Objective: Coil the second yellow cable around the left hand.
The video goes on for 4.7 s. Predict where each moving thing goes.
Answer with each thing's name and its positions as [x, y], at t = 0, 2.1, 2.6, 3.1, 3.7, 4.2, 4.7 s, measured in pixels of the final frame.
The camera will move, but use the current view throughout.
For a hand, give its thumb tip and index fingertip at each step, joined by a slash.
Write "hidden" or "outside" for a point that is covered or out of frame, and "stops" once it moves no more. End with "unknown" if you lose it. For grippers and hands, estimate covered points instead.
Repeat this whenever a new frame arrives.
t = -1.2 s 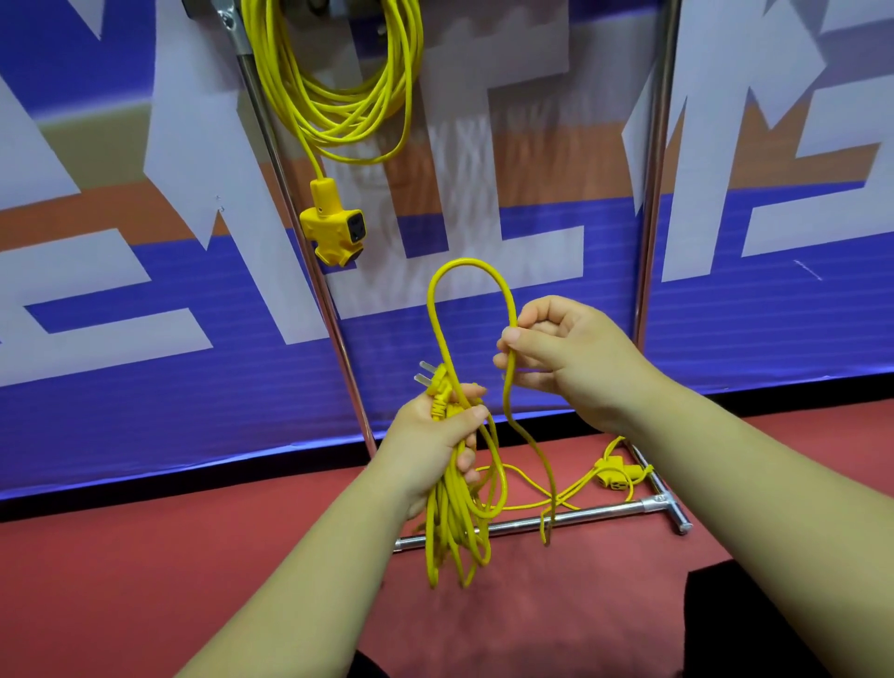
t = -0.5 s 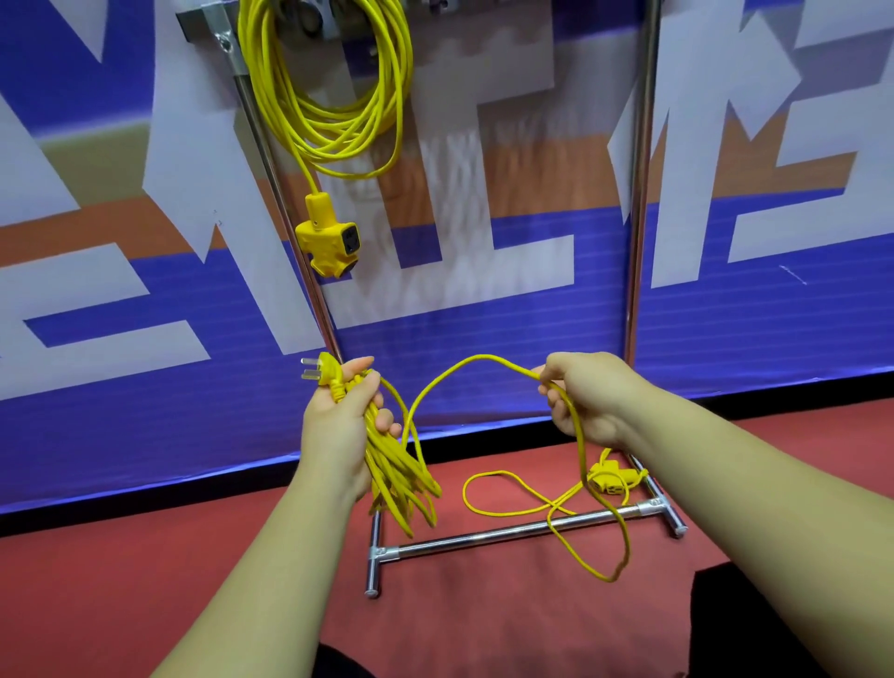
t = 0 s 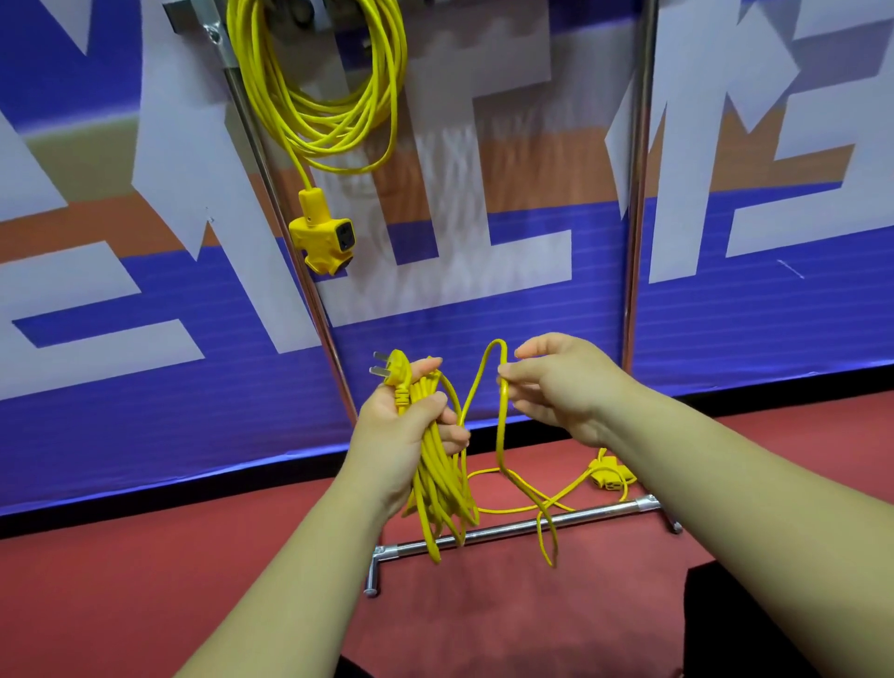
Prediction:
yellow extension cable: [440, 475] [463, 545] [460, 525] [458, 526] [456, 526] [458, 521] [463, 513]
left hand: [443, 395]/[443, 363] [443, 442]/[469, 374] [428, 381]/[419, 327] unknown
right hand: [499, 368]/[511, 355] [475, 434]/[450, 366] [459, 377]/[452, 328] unknown

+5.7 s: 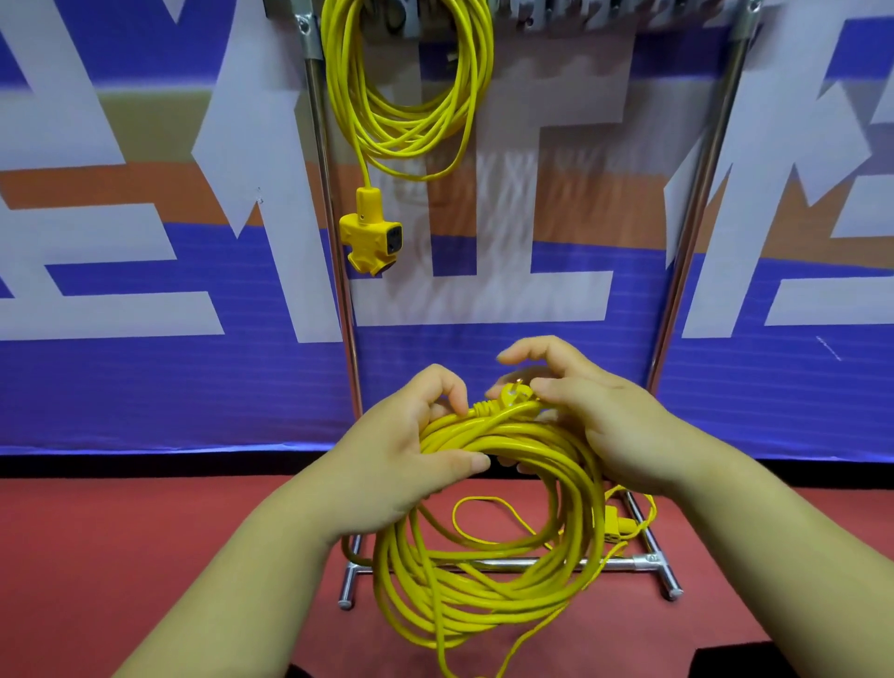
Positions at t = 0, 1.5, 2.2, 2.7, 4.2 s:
yellow extension cable: [492, 538] [500, 543] [557, 436] [536, 430] [520, 481]
left hand: [481, 454]/[461, 416] [456, 482]/[464, 409] [513, 439]/[459, 344] [464, 385]/[434, 273] [461, 424]/[465, 343]
right hand: [529, 380]/[503, 370] [503, 429]/[515, 409] [633, 330]/[624, 317] [642, 346]/[635, 336] [561, 360]/[546, 322]

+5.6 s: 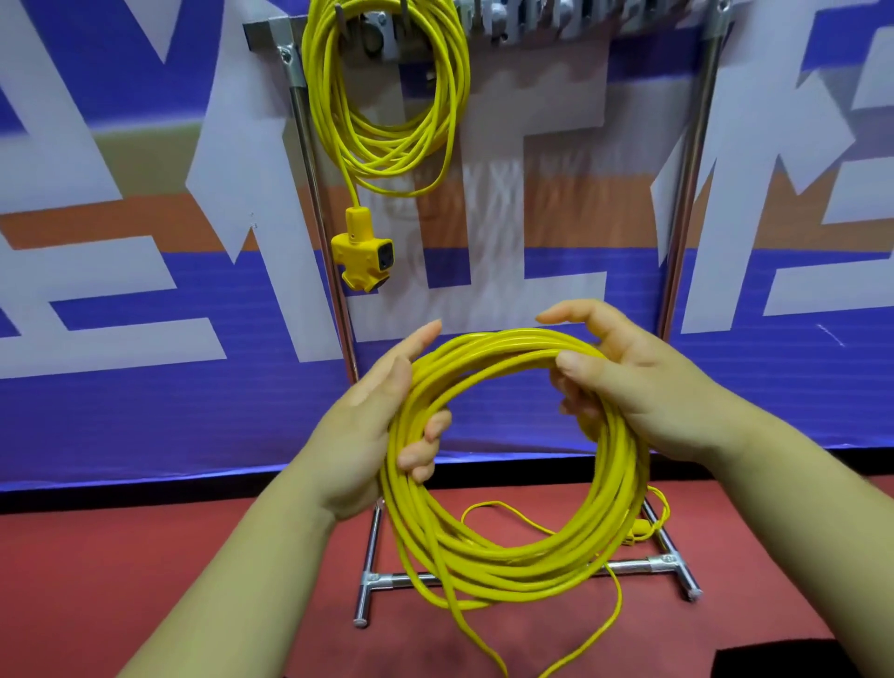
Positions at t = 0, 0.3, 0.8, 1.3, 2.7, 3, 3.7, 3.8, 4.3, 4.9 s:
yellow extension cable: [514, 489] [516, 521] [494, 504] [517, 545] [527, 552] [532, 556] [420, 481] [411, 480] [434, 515] [478, 517]
left hand: [412, 352]/[444, 322] [438, 447]/[468, 347] [474, 418]/[491, 338] [470, 487]/[496, 374] unknown
right hand: [557, 356]/[536, 320] [555, 370]/[528, 360] [534, 414]/[529, 372] [522, 416]/[535, 399] [524, 440]/[525, 400] [532, 441]/[528, 404] [482, 553]/[503, 523] [488, 540]/[508, 525] [512, 427]/[520, 431] [525, 440]/[535, 419]

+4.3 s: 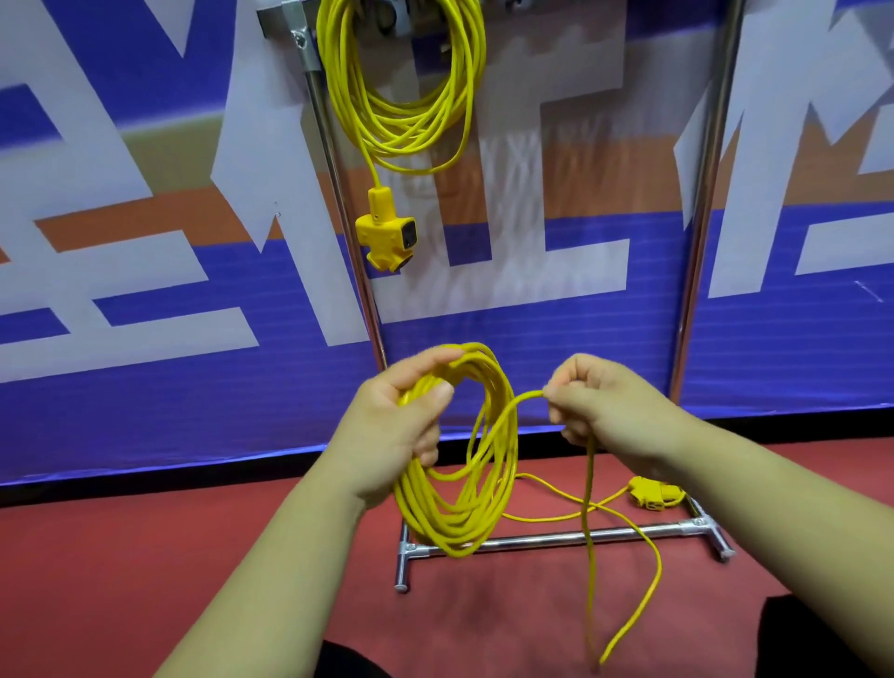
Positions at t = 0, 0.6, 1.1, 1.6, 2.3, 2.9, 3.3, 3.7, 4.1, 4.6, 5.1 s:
yellow extension cable: [475, 475] [518, 475] [449, 455] [469, 458] [494, 469] [461, 416] [428, 456] [472, 476] [466, 459] [434, 442] [416, 442]
left hand: [449, 386]/[467, 352] [476, 366]/[504, 361] [397, 358]/[404, 336] [436, 366]/[438, 336] [458, 368]/[452, 340] [394, 340]/[381, 307] [403, 372]/[389, 342] [440, 380]/[435, 357] [432, 368]/[423, 343] [391, 354]/[369, 330] [368, 359]/[361, 329]
right hand: [544, 392]/[553, 395] [560, 401]/[568, 381] [586, 387]/[601, 387] [573, 387]/[565, 382] [522, 416]/[511, 413] [524, 472]/[533, 478] [552, 361]/[548, 371] [511, 377]/[508, 386] [482, 452]/[483, 460] [499, 463]/[467, 447] [523, 474]/[552, 488]

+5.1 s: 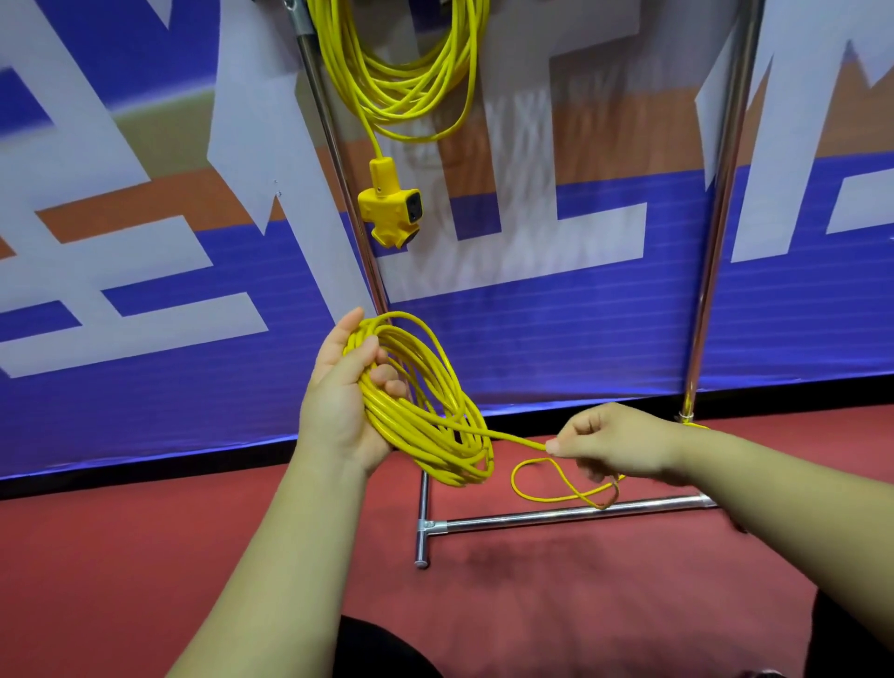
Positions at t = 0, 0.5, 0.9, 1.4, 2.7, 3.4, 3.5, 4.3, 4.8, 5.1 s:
yellow extension cable: [430, 422] [460, 460] [498, 469] [480, 424] [470, 439] [539, 463] [543, 460] [543, 457] [533, 462] [521, 454]
left hand: [377, 338]/[369, 307] [474, 371]/[479, 347] [513, 376]/[515, 366] [453, 328]/[459, 324] [445, 350]/[445, 324] [540, 382]/[541, 347] [534, 380]/[537, 344] [552, 373]/[546, 336] [544, 383]/[547, 337] [541, 370]/[534, 321]
right hand: [542, 451]/[572, 464] [537, 353]/[519, 352] [536, 346]/[528, 345] [538, 400]/[543, 388] [597, 350]/[596, 358] [583, 350]/[573, 334] [573, 342]/[566, 330] [564, 364]/[559, 360] [554, 341]/[560, 347] [548, 348]/[533, 335]

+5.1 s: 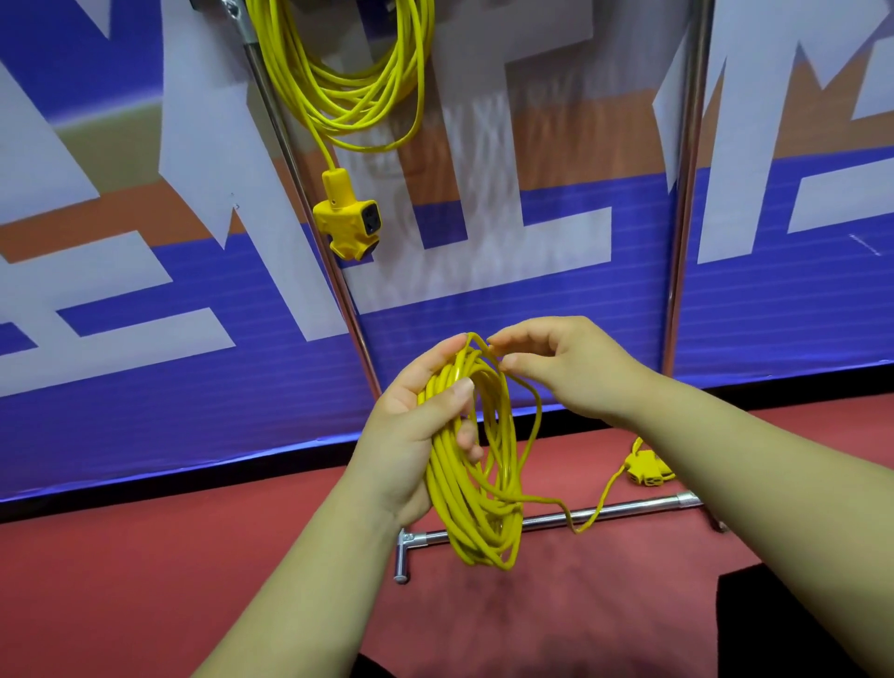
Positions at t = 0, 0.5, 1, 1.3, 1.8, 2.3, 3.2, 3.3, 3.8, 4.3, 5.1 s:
yellow extension cable: [475, 475] [427, 439] [377, 442] [383, 471] [462, 509] [434, 417] [396, 452] [410, 451] [464, 460] [476, 473] [417, 462]
left hand: [488, 390]/[482, 338] [384, 353]/[377, 320] [317, 368]/[310, 346] [367, 382]/[365, 359] [496, 415]/[511, 411] [382, 336]/[394, 327] [365, 370]/[351, 343] [379, 364]/[367, 333] [445, 377]/[436, 340] [456, 372]/[437, 341] [411, 386]/[403, 357]
right hand: [505, 362]/[489, 349] [518, 475]/[525, 446] [507, 475]/[543, 481] [526, 372]/[531, 381] [507, 369]/[499, 360] [573, 468]/[574, 461] [570, 389]/[567, 390] [570, 395]/[555, 390] [527, 363]/[512, 354] [487, 412]/[468, 403] [543, 543]/[534, 525]

